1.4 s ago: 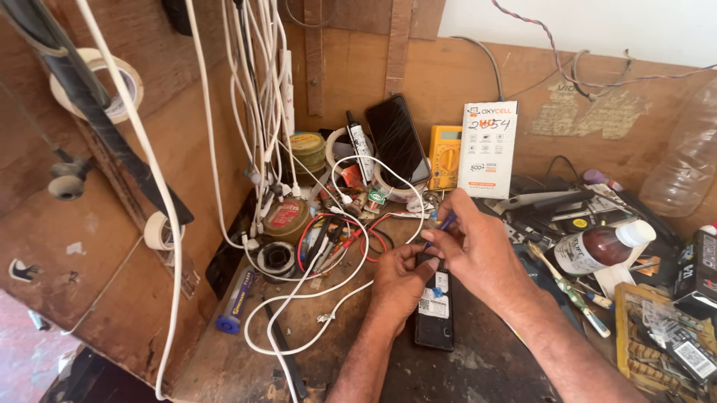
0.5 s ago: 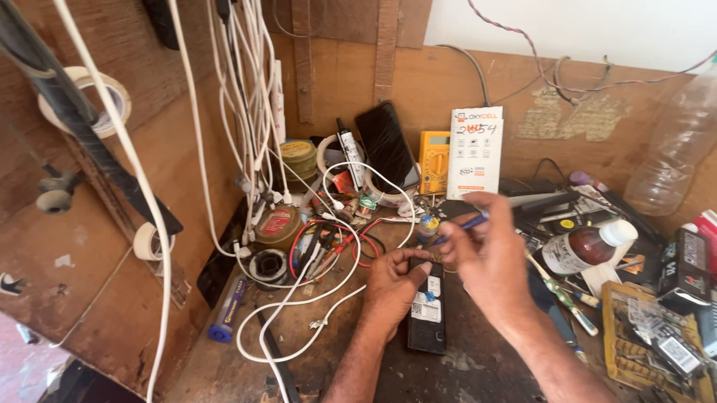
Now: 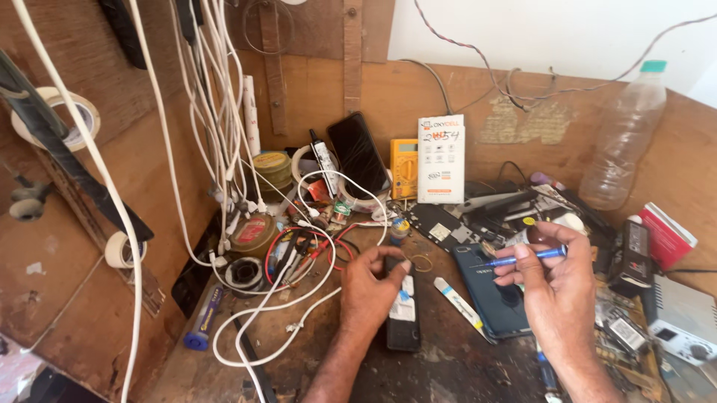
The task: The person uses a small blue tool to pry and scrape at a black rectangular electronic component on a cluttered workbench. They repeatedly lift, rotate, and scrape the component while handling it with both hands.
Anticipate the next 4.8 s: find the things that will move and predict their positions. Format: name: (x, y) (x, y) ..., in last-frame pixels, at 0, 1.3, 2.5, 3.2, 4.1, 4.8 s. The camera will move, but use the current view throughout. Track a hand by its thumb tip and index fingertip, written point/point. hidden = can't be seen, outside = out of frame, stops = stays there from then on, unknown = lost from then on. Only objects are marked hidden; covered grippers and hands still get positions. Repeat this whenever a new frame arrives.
black phone with white labels: (402, 305) (366, 276) (380, 294) (379, 291) (381, 285) (381, 284)
small blue screwdriver: (524, 259) (541, 261) (537, 282) (517, 281) (511, 268) (662, 252)
dark blue smartphone: (491, 291) (491, 291) (501, 294) (485, 293) (487, 294) (600, 249)
left hand: (406, 265)/(400, 255) (374, 263)/(382, 253) (396, 284)/(396, 277) (394, 281)/(393, 274) (393, 275)/(394, 269) (395, 274)/(395, 269)
right hand: (524, 246)/(537, 228) (537, 244)/(533, 244) (499, 298)/(523, 292) (482, 306)/(510, 291) (482, 294)/(494, 292) (619, 254)/(625, 261)

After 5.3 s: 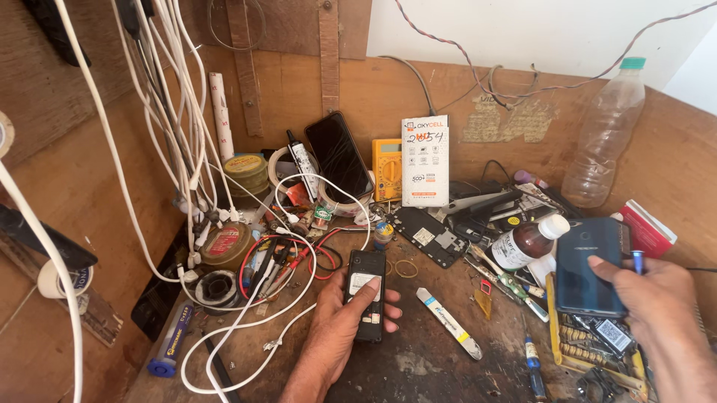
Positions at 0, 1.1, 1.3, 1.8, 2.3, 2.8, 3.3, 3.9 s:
black phone with white labels: (365, 294) (353, 290) (346, 288) (302, 275) (285, 279) (280, 278) (285, 278) (288, 276)
small blue screwdriver: (637, 264) (604, 266) (613, 268) (446, 245) (397, 226) (348, 228) (456, 245) (450, 243)
dark blue smartphone: (589, 269) (563, 282) (561, 279) (517, 255) stops
left hand: (374, 279)/(374, 274) (344, 268)/(363, 270) (344, 268)/(355, 269) (298, 260)/(308, 256) (264, 268)/(281, 261) (253, 272)/(272, 263) (267, 264)/(286, 260) (272, 261)/(288, 260)
right hand: (597, 262)/(603, 262) (568, 272)/(595, 280) (588, 261)/(607, 274) (415, 247)/(429, 239) (369, 235)/(382, 220) (337, 244)/(341, 220) (441, 241)/(448, 244) (427, 268)/(454, 257)

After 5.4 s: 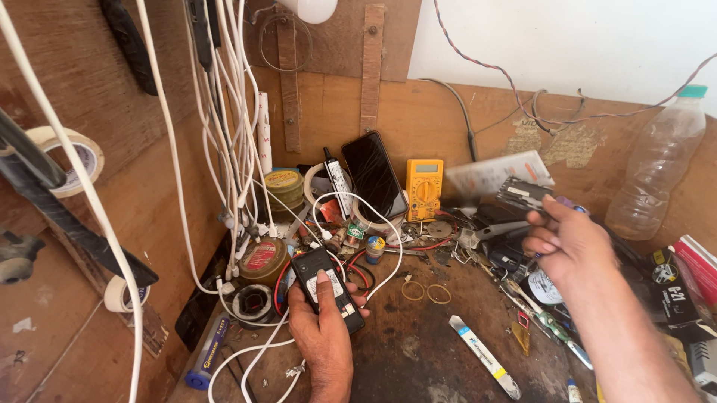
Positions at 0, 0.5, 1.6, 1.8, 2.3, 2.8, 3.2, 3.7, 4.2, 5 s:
black phone with white labels: (327, 290) (328, 290) (327, 291) (328, 290) (328, 290) (341, 289) (419, 311) (431, 320) (434, 326) (435, 327)
small blue screwdriver: (576, 210) (519, 256) (508, 259) (513, 261) (506, 286) (512, 280) (520, 285) (467, 263) (441, 264) (459, 255)
black phone inner frame plate: (527, 197) (509, 214) stops
white Oxycell package: (499, 175) (508, 195) stops
left hand: (321, 275)/(326, 272) (323, 276)/(327, 271) (324, 275)/(326, 271) (324, 274)/(328, 270) (324, 274)/(328, 271) (334, 271)/(341, 264) (413, 300)/(390, 278) (416, 295)/(415, 280) (422, 299)/(422, 283) (423, 299)/(418, 282)
right hand: (545, 199)/(550, 203) (519, 215)/(514, 210) (501, 276)/(477, 264) (503, 267)/(488, 263) (486, 305)/(489, 303) (496, 283)/(497, 291) (498, 289)/(496, 296) (441, 269)/(440, 270) (418, 276)/(417, 275) (442, 264)/(435, 260)

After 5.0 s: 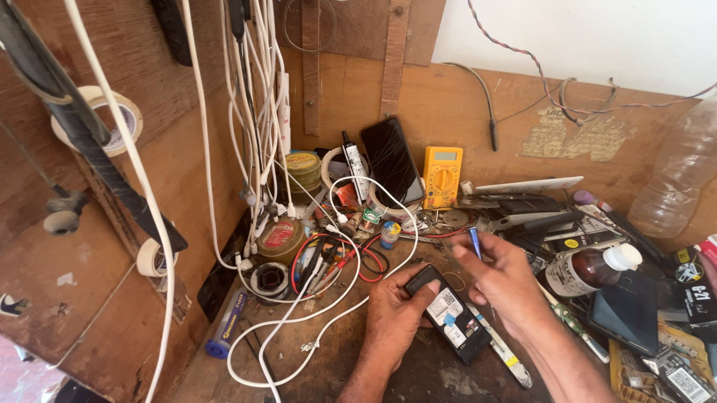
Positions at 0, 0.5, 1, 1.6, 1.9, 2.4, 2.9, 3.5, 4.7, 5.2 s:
small blue screwdriver: (475, 244) (480, 254) (464, 258) (463, 259) (461, 260) (469, 258) (465, 257) (466, 258) (461, 255) (451, 247)
right hand: (457, 252)/(450, 247) (475, 258)/(476, 243) (463, 260)/(473, 233) (461, 259)/(470, 235) (459, 260)/(469, 237) (469, 258)/(479, 233) (466, 256)/(477, 231) (465, 259)/(476, 235) (456, 254)/(463, 239) (441, 241)/(458, 234)

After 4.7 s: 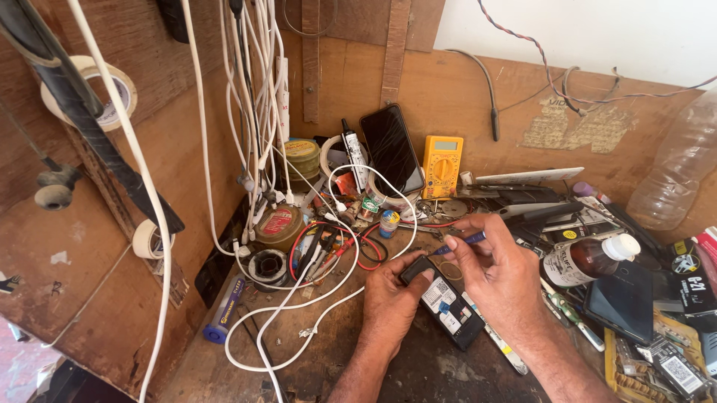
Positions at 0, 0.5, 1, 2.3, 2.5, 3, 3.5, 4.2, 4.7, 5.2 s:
small blue screwdriver: (457, 244) (447, 236) (451, 237) (452, 234) (456, 235) (444, 236) (448, 237) stops
right hand: (452, 243)/(460, 228) (437, 229)/(455, 223) (443, 231)/(456, 229) (446, 231)/(454, 222) (446, 231)/(457, 221) (433, 234)/(448, 224) (437, 234)/(457, 229) (443, 242)/(460, 229) (437, 244)/(450, 228) (437, 242)/(445, 228)

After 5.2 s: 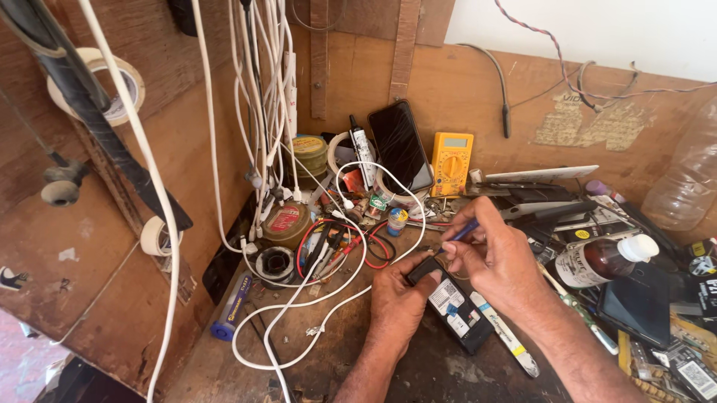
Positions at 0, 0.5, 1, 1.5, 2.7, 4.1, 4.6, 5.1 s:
black phone with white labels: (449, 303) (449, 304) (445, 303) (448, 296) (334, 252) (406, 312) (411, 328) (413, 326)
small blue screwdriver: (457, 237) (458, 238) (453, 239) (503, 236) (379, 276) (480, 264) (412, 247) (391, 245)
left hand: (439, 277)/(437, 257) (439, 275)/(437, 255) (437, 275)/(437, 256) (436, 271)/(433, 248) (321, 202)/(333, 197) (425, 286)/(426, 281) (429, 301)/(428, 286) (429, 301)/(424, 291)
right hand: (445, 240)/(453, 226) (448, 243)/(458, 234) (438, 242)/(454, 233) (491, 228)/(506, 217) (373, 285)/(367, 272) (467, 266)/(473, 266) (398, 253)/(390, 246) (382, 253)/(368, 233)

